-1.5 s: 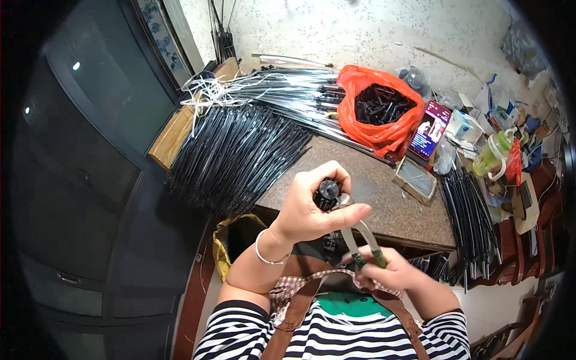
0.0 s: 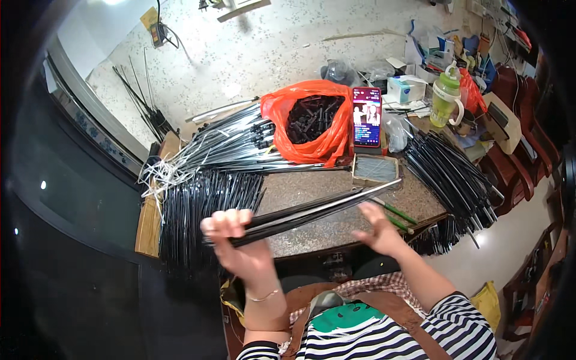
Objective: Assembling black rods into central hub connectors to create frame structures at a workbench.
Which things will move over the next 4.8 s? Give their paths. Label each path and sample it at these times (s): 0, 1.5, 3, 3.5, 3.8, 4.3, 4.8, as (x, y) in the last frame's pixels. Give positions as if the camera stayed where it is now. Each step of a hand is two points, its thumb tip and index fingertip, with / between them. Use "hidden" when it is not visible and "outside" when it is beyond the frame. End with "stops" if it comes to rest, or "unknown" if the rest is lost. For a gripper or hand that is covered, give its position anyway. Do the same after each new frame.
umbrella frame with black ribs and metal shaft: (297, 216) (378, 186) (326, 181) (324, 187) (323, 190) (299, 199) (307, 210)
black plastic hub connector: hidden hidden (318, 116) (319, 148) (314, 151) (280, 167) (298, 198)
left hand: (218, 245)/(225, 240) (305, 141)/(306, 141) (333, 150)/(321, 119) (334, 190)/(302, 149) (327, 192)/(302, 162) (301, 195)/(276, 185) (308, 221)/(296, 206)
right hand: (366, 239)/(367, 216) (384, 197)/(387, 180) (336, 192)/(340, 180) (361, 168)/(361, 159) (338, 197)/(344, 181) (316, 217)/(317, 197) (327, 222)/(320, 207)

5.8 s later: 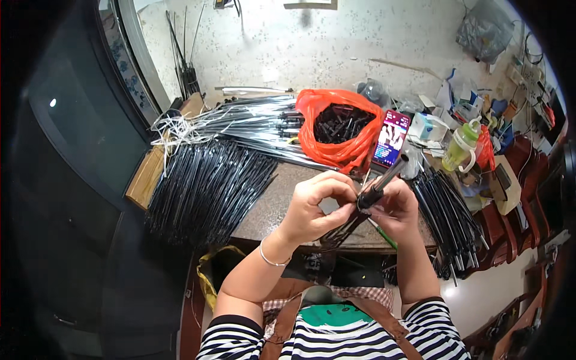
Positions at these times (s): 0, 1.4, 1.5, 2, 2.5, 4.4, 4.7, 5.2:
umbrella frame with black ribs and metal shaft: (358, 212) (327, 208) (329, 207) (318, 226) (312, 215) (300, 213) (307, 208) (305, 211)
green-handled pincers: (383, 232) (383, 232) (383, 232) (383, 232) (383, 232) (346, 234) (348, 255) (343, 250)
black plastic hub connector: (369, 197) (327, 197) (327, 197) (317, 218) (309, 206) (299, 205) (309, 200) (304, 202)
left hand: (354, 217)/(358, 207) (336, 223)/(334, 194) (339, 224)/(337, 198) (350, 240)/(346, 224) (344, 219)/(346, 211) (340, 232)/(329, 206) (344, 228)/(344, 200) (346, 252)/(335, 214)
right hand: (372, 222)/(384, 202) (342, 216)/(345, 209) (342, 218)/(345, 213) (333, 229)/(352, 209) (333, 222)/(352, 200) (372, 262)/(368, 238) (365, 300)/(350, 288) (362, 291)/(352, 269)

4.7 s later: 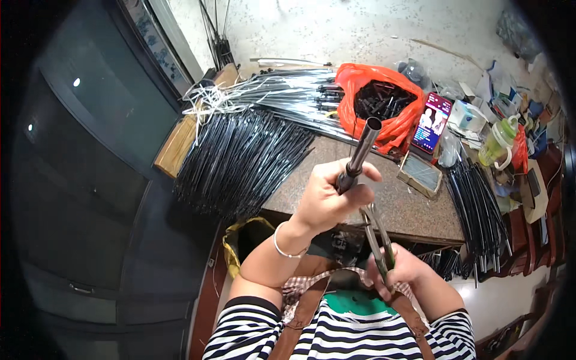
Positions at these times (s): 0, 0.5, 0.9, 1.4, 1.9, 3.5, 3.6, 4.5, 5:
umbrella frame with black ribs and metal shaft: (344, 187) (340, 190) (338, 189) (336, 197) (328, 195) (481, 211) hidden hidden hidden
green-handled pincers: (378, 239) (373, 233) (369, 229) (376, 223) (384, 190) (406, 199) stops
black plastic hub connector: (347, 179) (340, 181) (337, 180) (333, 187) (320, 179) hidden hidden hidden hidden
left hand: (381, 212)/(381, 182) (378, 237)/(371, 196) (379, 231)/(370, 190) (382, 210)/(369, 195) (370, 209)/(368, 164) (287, 192)/(280, 177) (292, 195)/(284, 181) (278, 193)/(277, 187) (297, 179)/(292, 175)
right hand: (389, 288)/(375, 274) (386, 279)/(380, 255) (379, 272)/(366, 258) (372, 261)/(371, 248) (395, 235)/(398, 226) (478, 196)/(489, 190) (458, 169)/(468, 151) (406, 208)/(408, 194) (407, 232)/(397, 219)

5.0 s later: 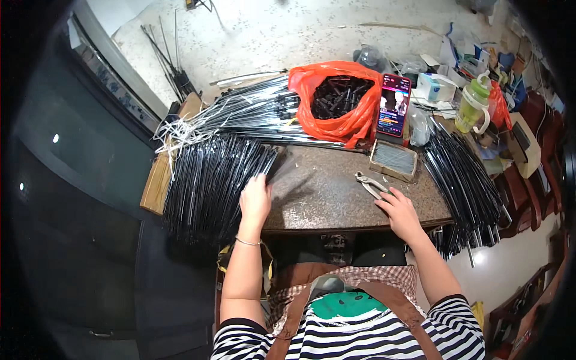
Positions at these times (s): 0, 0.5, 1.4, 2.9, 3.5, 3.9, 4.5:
bunch of black folding ribs: (263, 175) (381, 211) (362, 183) (346, 186) (348, 207) (349, 199) (282, 178)
left hand: (275, 193)/(270, 190) (372, 231)/(374, 211) (351, 210)/(346, 180) (350, 262)/(349, 268) (364, 292)/(365, 290) (321, 221)/(328, 225) (298, 180)/(314, 187)
right hand: (397, 221)/(384, 211) (378, 230)/(388, 172) (339, 197)/(341, 172) (335, 168)/(343, 156) (373, 247)/(368, 260) (380, 247)/(372, 258) (392, 199)/(392, 185)

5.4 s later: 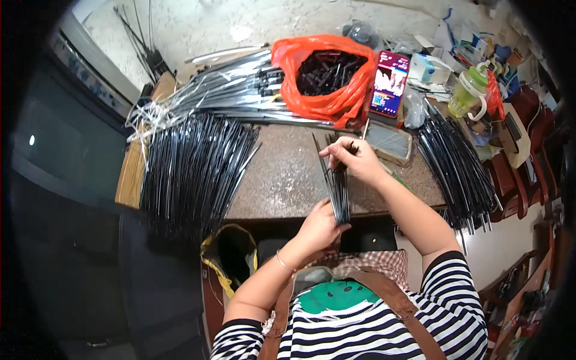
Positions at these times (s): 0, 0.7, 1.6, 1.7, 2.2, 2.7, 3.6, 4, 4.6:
bunch of black folding ribs: (337, 183) (332, 183) (325, 184) (329, 182) (325, 184) (329, 192) (324, 188) (322, 181) (326, 187)
left hand: (355, 233)/(354, 224) (349, 195)/(355, 183) (348, 206)/(353, 191) (347, 203)/(357, 190) (343, 205)/(347, 195) (347, 196)/(352, 187) (340, 196)/(347, 185) (337, 189)/(344, 180) (344, 202)/(349, 196)
right hand: (339, 154)/(334, 165) (350, 214)/(354, 216) (350, 209)/(348, 213) (350, 210)/(349, 213) (358, 207)/(357, 205) (340, 195)/(330, 158) (342, 243)/(338, 238) (352, 227)/(354, 217) (334, 201)/(323, 188)

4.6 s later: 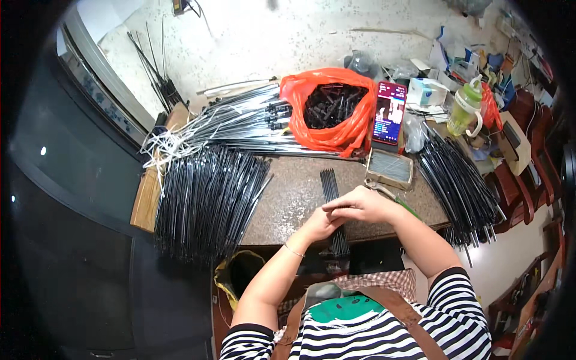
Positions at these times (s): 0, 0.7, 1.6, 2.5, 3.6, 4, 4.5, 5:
bunch of black folding ribs: (335, 211) (331, 210) (329, 212) (330, 212) (331, 211) (331, 215) (339, 216) (340, 238)
left hand: (353, 225)/(357, 219) (349, 209)/(355, 205) (350, 214)/(354, 210) (353, 215)/(357, 211) (355, 218)/(360, 214) (356, 227)/(363, 221) (355, 273)/(367, 250) (359, 287)/(370, 254)
right hand: (343, 224)/(331, 212) (392, 178)/(393, 174) (361, 212)/(356, 201) (367, 211)/(356, 200) (374, 210)/(366, 207) (361, 215)/(351, 206) (337, 221)/(327, 203) (340, 223)/(333, 208)

